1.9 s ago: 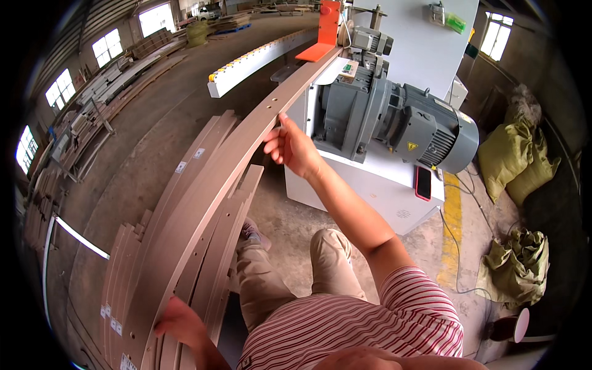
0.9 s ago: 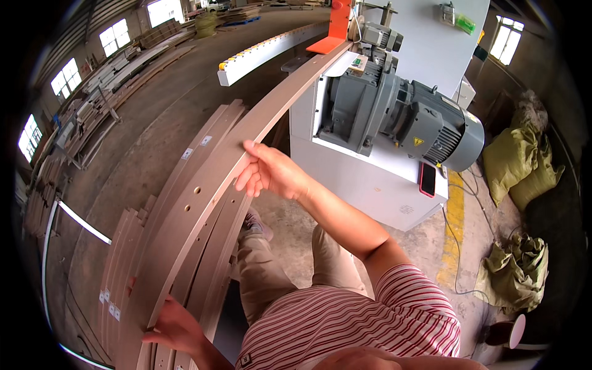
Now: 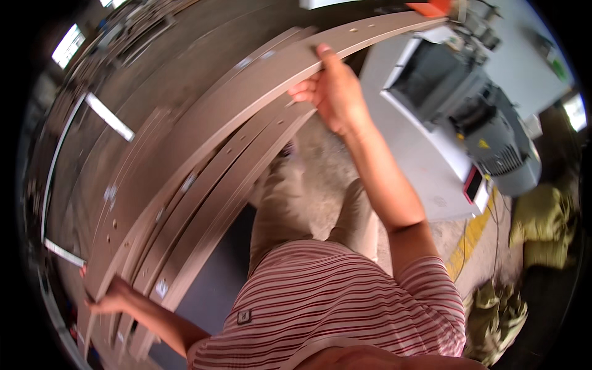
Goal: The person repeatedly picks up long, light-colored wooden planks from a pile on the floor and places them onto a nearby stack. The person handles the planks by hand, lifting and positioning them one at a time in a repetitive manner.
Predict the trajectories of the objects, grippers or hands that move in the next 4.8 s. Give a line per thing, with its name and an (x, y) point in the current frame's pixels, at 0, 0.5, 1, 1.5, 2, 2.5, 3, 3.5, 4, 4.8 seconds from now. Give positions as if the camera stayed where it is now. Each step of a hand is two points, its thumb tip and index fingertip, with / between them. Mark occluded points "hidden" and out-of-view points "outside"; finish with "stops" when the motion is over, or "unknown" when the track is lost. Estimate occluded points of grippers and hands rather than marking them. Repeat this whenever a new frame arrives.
long light wooden plank with paired drill holes: (217, 111) (175, 193) (190, 220) (185, 223) (212, 187) (220, 169) (220, 169) (220, 169) (220, 169) (182, 199)
left hand: (85, 299)/(79, 270) (121, 291)/(122, 282) (150, 274)/(148, 278) (184, 262)/(163, 251) (190, 267)/(166, 248) (162, 246)/(151, 236) (168, 239)/(161, 231) (168, 238)/(162, 230) (168, 243)/(163, 236) (169, 247)/(150, 232)
right hand: (325, 48)/(296, 63) (244, 123)/(243, 128) (265, 143)/(270, 153) (319, 160)/(318, 165) (334, 179)/(333, 180) (353, 183)/(357, 180) (350, 183)/(353, 183) (347, 183)/(350, 182) (352, 180)/(353, 179) (358, 176)/(358, 176)

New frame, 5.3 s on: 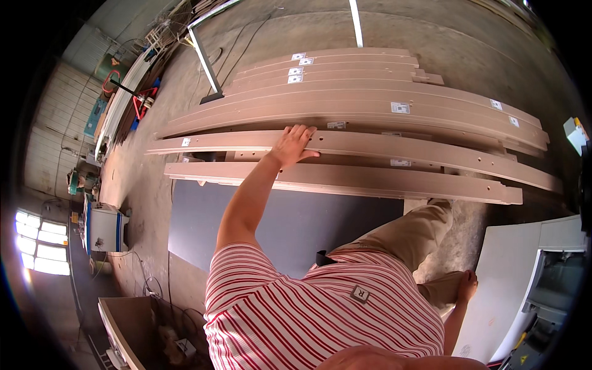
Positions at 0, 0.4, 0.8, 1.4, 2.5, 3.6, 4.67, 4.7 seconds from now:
long light wooden plank with paired drill holes: (368, 144) (366, 138) (371, 132) stops
shorter light wooden plank with label and holes: (338, 177) (338, 177) (338, 177) (349, 175) (358, 154) (421, 197) stops
left hand: (318, 154)/(314, 129) (318, 150)/(314, 122) (314, 149)/(311, 121) (313, 183)/(313, 151) (313, 163)/(313, 131) (404, 251)/(413, 244) (413, 241)/(416, 238) (415, 239)/(418, 236)
right hand: (467, 272)/(467, 271) (466, 274)/(466, 274) (465, 276)/(465, 275) (438, 209)/(449, 191) (416, 189)/(425, 168) unknown

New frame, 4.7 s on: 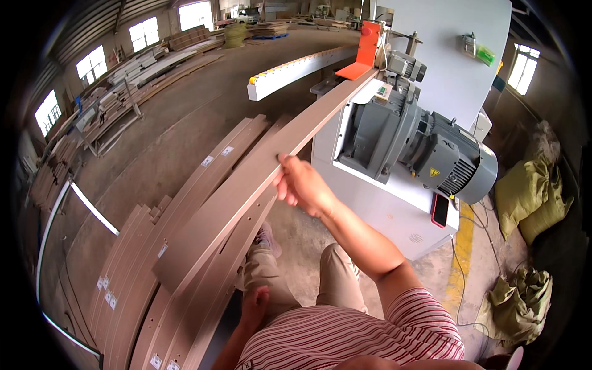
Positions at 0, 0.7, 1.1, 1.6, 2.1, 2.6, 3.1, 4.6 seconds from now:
light wooden plank with white label: (329, 102) (291, 138) (256, 171) (230, 197) (212, 217) (214, 220) (172, 276) (209, 292)
left hand: (267, 294)/(267, 290) (222, 260)/(220, 247) (218, 260)/(218, 247) (206, 264)/(207, 241) (205, 267)/(197, 244) (164, 300)/(162, 282) outside (175, 321)/(174, 323)
right hand: (282, 154)/(279, 184) (289, 148)/(280, 171) (279, 156)/(277, 184) (282, 153)/(272, 180) (286, 146)/(275, 169) (295, 142)/(279, 168) (248, 159)/(236, 162) (264, 234)/(260, 250)

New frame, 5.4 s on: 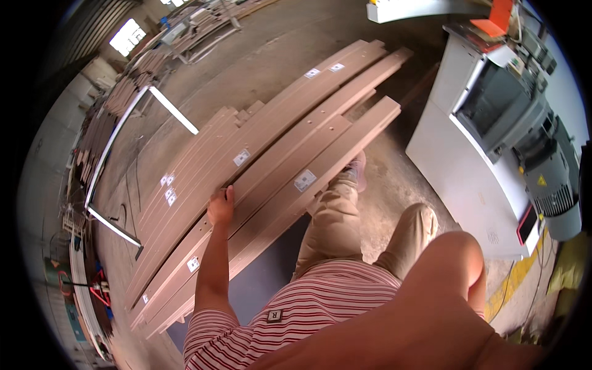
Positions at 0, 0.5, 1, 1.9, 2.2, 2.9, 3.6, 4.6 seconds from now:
left hand: (231, 187)/(226, 192) (228, 189)/(225, 194) (229, 191)/(227, 198) (220, 184)/(223, 192) (220, 185)/(220, 191) (219, 181)/(221, 188) (219, 180)/(219, 182) (220, 181)/(219, 184)
right hand: outside outside outside/(437, 367) (408, 188)/(410, 191) (407, 184)/(408, 186) unknown

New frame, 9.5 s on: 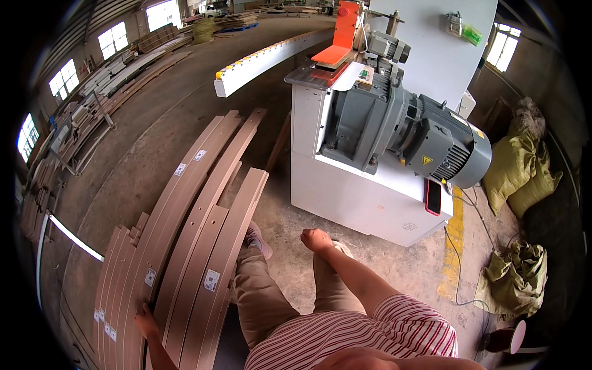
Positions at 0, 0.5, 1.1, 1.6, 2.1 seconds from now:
plain light wooden plank: hidden (340, 64) (340, 64) (327, 77) (327, 86)
right hand: (303, 235)/(306, 236) (303, 235)/(306, 236) (300, 235)/(303, 237) (327, 96)/(316, 110) (295, 117)/(300, 133)

